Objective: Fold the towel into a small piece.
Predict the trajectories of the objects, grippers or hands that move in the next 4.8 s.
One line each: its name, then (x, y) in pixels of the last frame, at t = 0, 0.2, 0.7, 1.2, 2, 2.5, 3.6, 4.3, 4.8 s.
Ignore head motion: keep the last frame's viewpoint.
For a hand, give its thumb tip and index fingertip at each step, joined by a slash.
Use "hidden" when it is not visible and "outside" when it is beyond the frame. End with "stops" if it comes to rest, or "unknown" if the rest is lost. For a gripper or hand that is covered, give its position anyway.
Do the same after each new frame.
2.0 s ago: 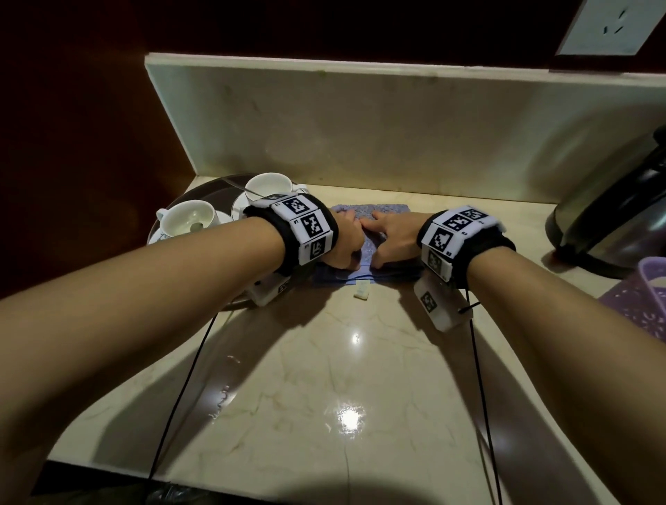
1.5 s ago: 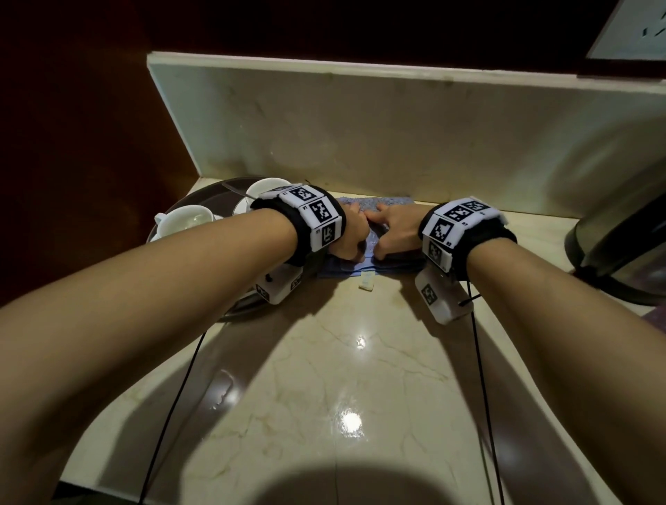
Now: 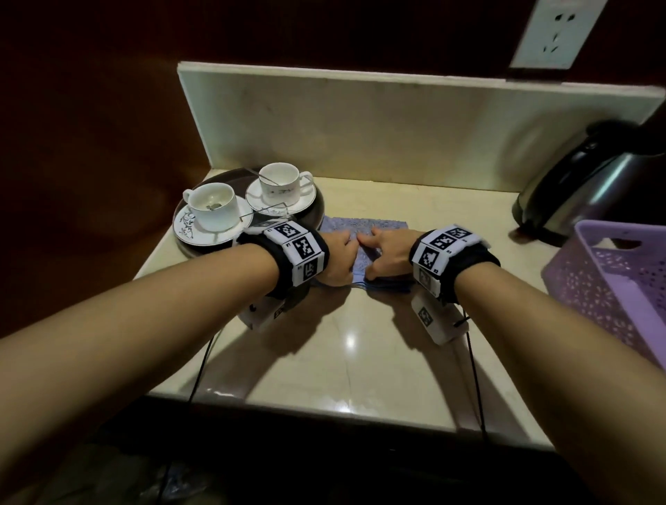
blue-purple towel: (361, 255) (356, 279) (343, 336) (331, 378) (334, 384) (333, 393) (318, 323) (337, 280) (355, 242)
left hand: (354, 269)/(352, 236) (347, 297)/(349, 261) (329, 367)/(342, 310) (328, 453)/(330, 344) (309, 434)/(318, 369) (304, 404)/(315, 386) (280, 288)/(276, 271) (308, 295)/(304, 284) (324, 247)/(322, 239)
right hand: (365, 272)/(358, 230) (362, 300)/(354, 253) (347, 368)/(343, 302) (332, 448)/(332, 334) (380, 464)/(342, 354) (353, 414)/(343, 388) (293, 362)/(291, 315) (308, 311)/(308, 280) (334, 263)/(343, 226)

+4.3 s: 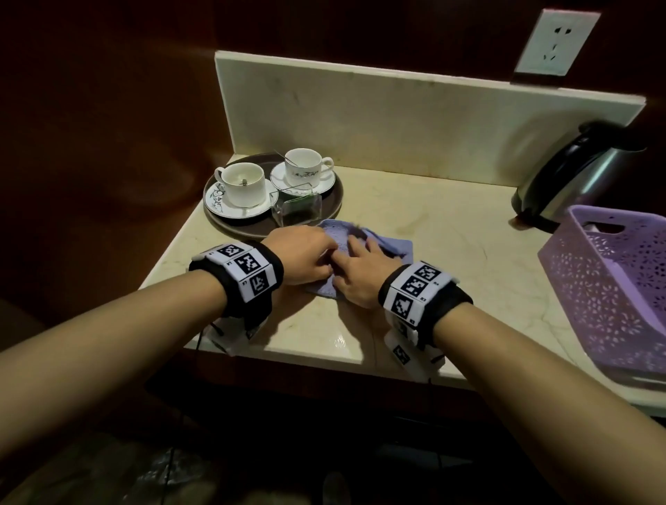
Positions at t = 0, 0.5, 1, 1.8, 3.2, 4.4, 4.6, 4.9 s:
blue-purple towel: (359, 253) (372, 222) (371, 193) (392, 213) (460, 320) (298, 337) (267, 326) (248, 304)
round brown tray with teacups: (273, 196) (273, 196) (273, 196) (276, 190) (367, 228) (362, 239) stops
left hand: (333, 265)/(328, 256) (347, 223)/(345, 217) (340, 207)/(328, 203) (338, 212)/(329, 209) (423, 270)/(415, 268) (289, 350)/(284, 317) (258, 335)/(251, 301) (248, 318)/(244, 283)
right hand: (333, 279)/(331, 253) (354, 240)/(361, 208) (357, 209)/(360, 182) (377, 228)/(375, 199) (433, 352)/(434, 291) (280, 369)/(256, 339) (258, 350)/(224, 322) (248, 324)/(224, 296)

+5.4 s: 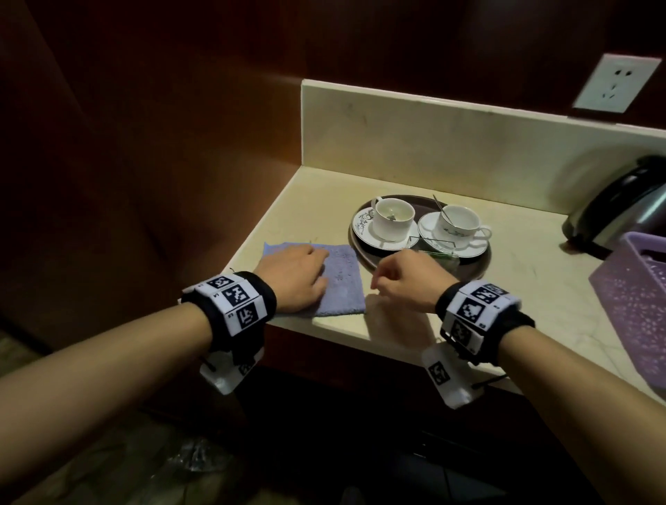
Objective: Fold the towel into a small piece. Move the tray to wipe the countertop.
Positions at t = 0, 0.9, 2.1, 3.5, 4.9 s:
blue-purple towel: (317, 278) (307, 243) (329, 186) (323, 200) (305, 205)
left hand: (326, 271)/(321, 259) (344, 268)/(333, 237) (359, 207)/(347, 188) (349, 224)/(341, 202) (301, 233)/(295, 204)
right hand: (378, 280)/(373, 288) (464, 274)/(468, 288) (478, 242)/(485, 247) (483, 228)/(494, 227) (309, 227)/(310, 221)

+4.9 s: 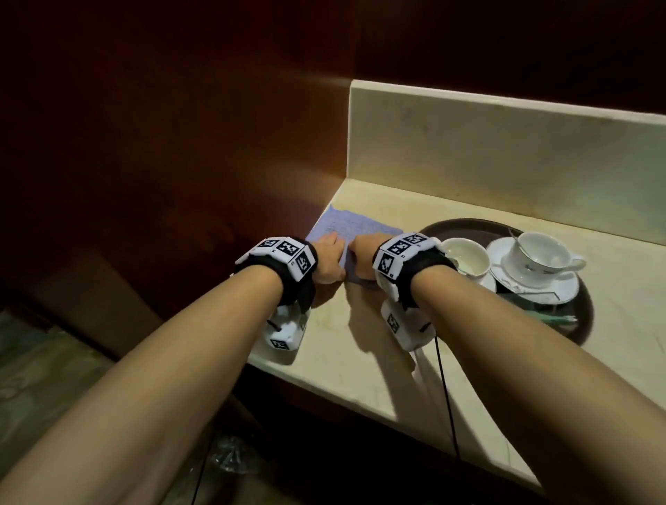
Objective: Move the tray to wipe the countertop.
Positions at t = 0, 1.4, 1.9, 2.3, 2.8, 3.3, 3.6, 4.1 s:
blue-purple towel: (352, 237) (353, 198) (348, 242) (354, 272) (364, 314) (406, 374) (397, 363) (396, 365)
right hand: (356, 266)/(356, 256) (364, 218)/(364, 206) (350, 281)/(356, 273) (362, 307)/(358, 288) (386, 344)/(371, 325) (425, 405)/(421, 402) (517, 377)/(512, 392) (513, 362)/(511, 374)

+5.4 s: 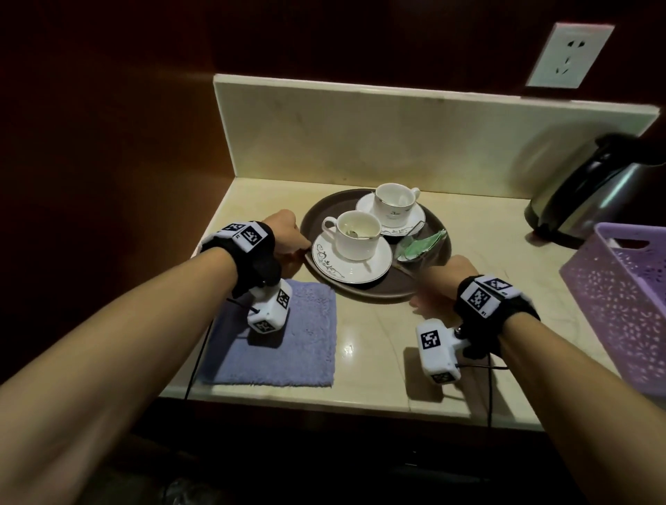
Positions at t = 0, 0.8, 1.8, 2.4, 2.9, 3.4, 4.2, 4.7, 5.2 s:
blue-purple towel: (275, 335) (275, 335) (275, 335) (275, 335) (275, 335) (277, 332) (280, 337) (291, 303) (325, 252)
round brown tray with teacups: (376, 244) (364, 228) (306, 304) (364, 320) (438, 329) (457, 319) (464, 325) stops
left hand: (307, 245)/(298, 253) (305, 243)/(297, 249) (228, 358)/(210, 381) (296, 368)/(274, 396) (378, 370)/(352, 384) (296, 351)/(282, 331) (310, 357)/(294, 313) (331, 330)/(319, 287) (350, 292)/(351, 247)
right hand: (426, 284)/(426, 293) (426, 255)/(426, 257) (381, 341)/(384, 345) (450, 368)/(453, 373) (541, 386)/(544, 389) (564, 376)/(561, 381) (543, 328)/(555, 302) (402, 285)/(402, 276) (349, 263)/(354, 262)

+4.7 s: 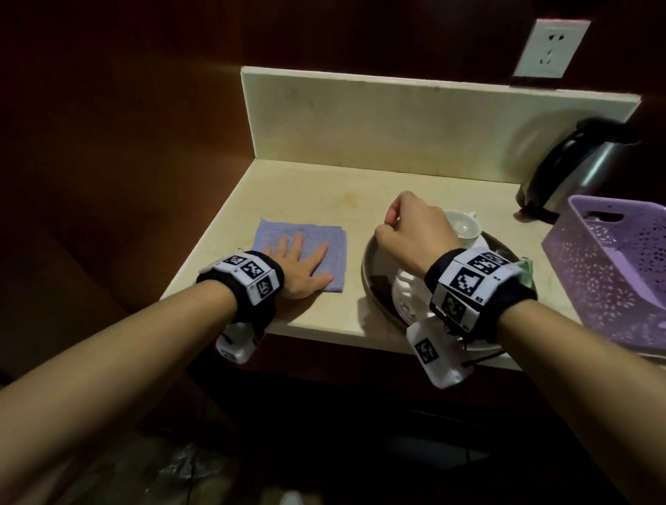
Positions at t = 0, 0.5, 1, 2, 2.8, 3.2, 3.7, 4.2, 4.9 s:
blue-purple towel: (299, 253) (340, 228) (355, 216) (347, 204) (301, 197) (293, 202) (285, 220) (281, 244) (266, 285)
left hand: (331, 277)/(323, 246) (350, 251)/(353, 215) (352, 234)/(361, 202) (338, 199)/(337, 174) (291, 192)/(287, 165) (282, 193)/(279, 162) (269, 217)/(265, 187) (259, 249)/(251, 224) (258, 316)/(252, 257)
right hand: (388, 227)/(388, 222) (348, 218)/(353, 221) (353, 209)/(356, 213) (346, 192)/(348, 188) (303, 175)/(305, 173) (300, 187)/(291, 171) (285, 207)/(278, 191) (276, 239)/(266, 221) (275, 298)/(263, 275)

